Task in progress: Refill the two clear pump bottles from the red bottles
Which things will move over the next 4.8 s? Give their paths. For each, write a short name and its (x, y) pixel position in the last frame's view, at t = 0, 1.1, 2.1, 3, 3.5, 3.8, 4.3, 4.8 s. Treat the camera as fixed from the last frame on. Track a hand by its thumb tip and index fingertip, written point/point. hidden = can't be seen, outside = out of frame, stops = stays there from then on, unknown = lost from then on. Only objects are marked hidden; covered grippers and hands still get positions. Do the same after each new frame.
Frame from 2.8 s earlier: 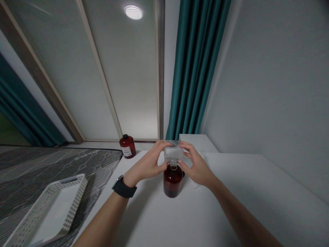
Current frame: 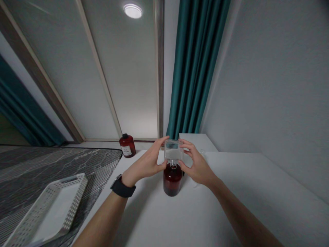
right hand: (180, 162)/(178, 147) (181, 162)/(180, 140) stops

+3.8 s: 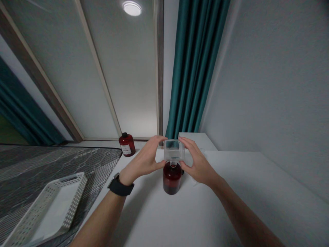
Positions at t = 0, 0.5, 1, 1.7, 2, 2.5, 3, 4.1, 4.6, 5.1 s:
left hand: (166, 159)/(169, 140) (165, 160)/(169, 140) (165, 160)/(169, 141) (165, 161)/(169, 143) (164, 161)/(168, 143) (164, 161)/(169, 144) (164, 161)/(169, 145) (165, 168)/(170, 146) (166, 168)/(171, 147) (166, 169)/(171, 149)
right hand: (182, 159)/(178, 138) (182, 160)/(177, 139) (182, 160)/(177, 140) (182, 161)/(177, 142) (182, 161)/(176, 142) (182, 163)/(176, 144) (182, 166)/(176, 145) (182, 167)/(177, 147) (182, 168)/(178, 149) (182, 168)/(177, 150)

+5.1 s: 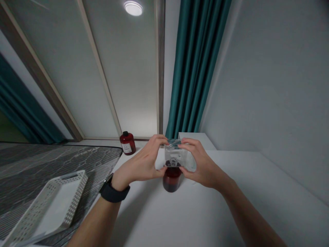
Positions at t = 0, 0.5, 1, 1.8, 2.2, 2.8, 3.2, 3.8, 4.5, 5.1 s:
clear square bottle: (175, 154) (175, 154) (176, 150) (175, 149) (174, 149) (177, 147) (175, 150) (169, 152) (150, 170) (146, 179)
left hand: (166, 166)/(172, 146) (166, 166)/(172, 146) (168, 161)/(172, 138) (168, 159)/(169, 136) (167, 158)/(170, 136) (167, 158)/(172, 137) (166, 159)/(172, 140) (159, 161)/(163, 141) (143, 182)/(145, 161) (143, 187)/(141, 171)
right hand: (183, 166)/(177, 148) (183, 166)/(177, 148) (181, 161)/(180, 137) (180, 159)/(183, 135) (181, 159)/(178, 139) (183, 153)/(185, 136) (182, 153)/(182, 138) (174, 166)/(181, 137) (174, 183)/(180, 157) (183, 187)/(177, 175)

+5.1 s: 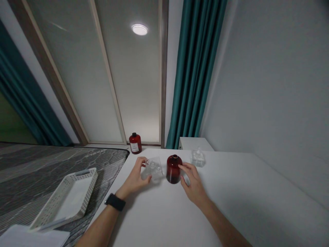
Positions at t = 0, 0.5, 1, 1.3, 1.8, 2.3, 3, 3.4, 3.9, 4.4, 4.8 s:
clear square bottle: (154, 169) (157, 172) (156, 173) (158, 174) (164, 179) (167, 182) (167, 182) (164, 179) (166, 180) (173, 186) (173, 186)
open red bottle: (174, 169) (174, 170) (171, 164) (169, 160) stops
white pump head with tube: (186, 178) (186, 178) (186, 178) (186, 178) (186, 178) (186, 178) (198, 170) (198, 170) (187, 179) (179, 180) (177, 178)
left hand: (152, 175)/(150, 163) (156, 178)/(154, 165) (156, 180)/(155, 167) (156, 181)/(155, 168) (162, 187)/(162, 174) (164, 190)/(165, 176) (164, 190)/(165, 176) (160, 186)/(161, 171) (163, 189)/(165, 171) (172, 196)/(172, 180) (172, 194)/(172, 176)
right hand: (183, 175)/(178, 165) (180, 176)/(178, 163) (176, 170)/(174, 158) (174, 166)/(172, 154) (183, 169)/(180, 156) (195, 172)/(194, 167) (196, 170)/(195, 169) (197, 171)/(196, 168) (187, 180)/(183, 176) (179, 182)/(176, 173) (178, 182)/(177, 170)

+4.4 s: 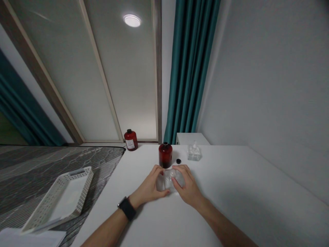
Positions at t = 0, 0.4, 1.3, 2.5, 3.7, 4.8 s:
right hand: (174, 177)/(171, 168) (174, 176)/(172, 165) (175, 178)/(173, 163) (172, 180)/(170, 165) (174, 179)/(172, 162) (174, 180)/(174, 160)

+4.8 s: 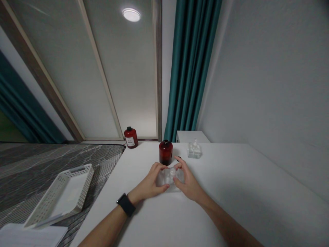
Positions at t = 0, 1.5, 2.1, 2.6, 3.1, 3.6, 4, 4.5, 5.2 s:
clear square bottle: (169, 179) (170, 179) (169, 179) (169, 179) (169, 178) (169, 179) (168, 178) (167, 178) (161, 174)
white pump head with tube: (173, 172) (173, 173) (172, 172) (172, 172) (172, 172) (173, 172) (172, 171) (171, 170) (163, 166)
left hand: (169, 185)/(170, 170) (169, 185)/(170, 170) (167, 185)/(169, 169) (168, 185)/(169, 169) (169, 186)/(169, 168) (169, 185)/(168, 169) (169, 185)/(168, 169) (167, 184)/(167, 168) (159, 179)/(159, 166)
right hand: (174, 178)/(175, 157) (174, 177)/(172, 160) (174, 175)/(173, 158) (174, 175)/(173, 159) (174, 175)/(173, 160) (174, 176)/(172, 160) (173, 174)/(173, 159) (173, 175)/(172, 162) (183, 170)/(178, 159)

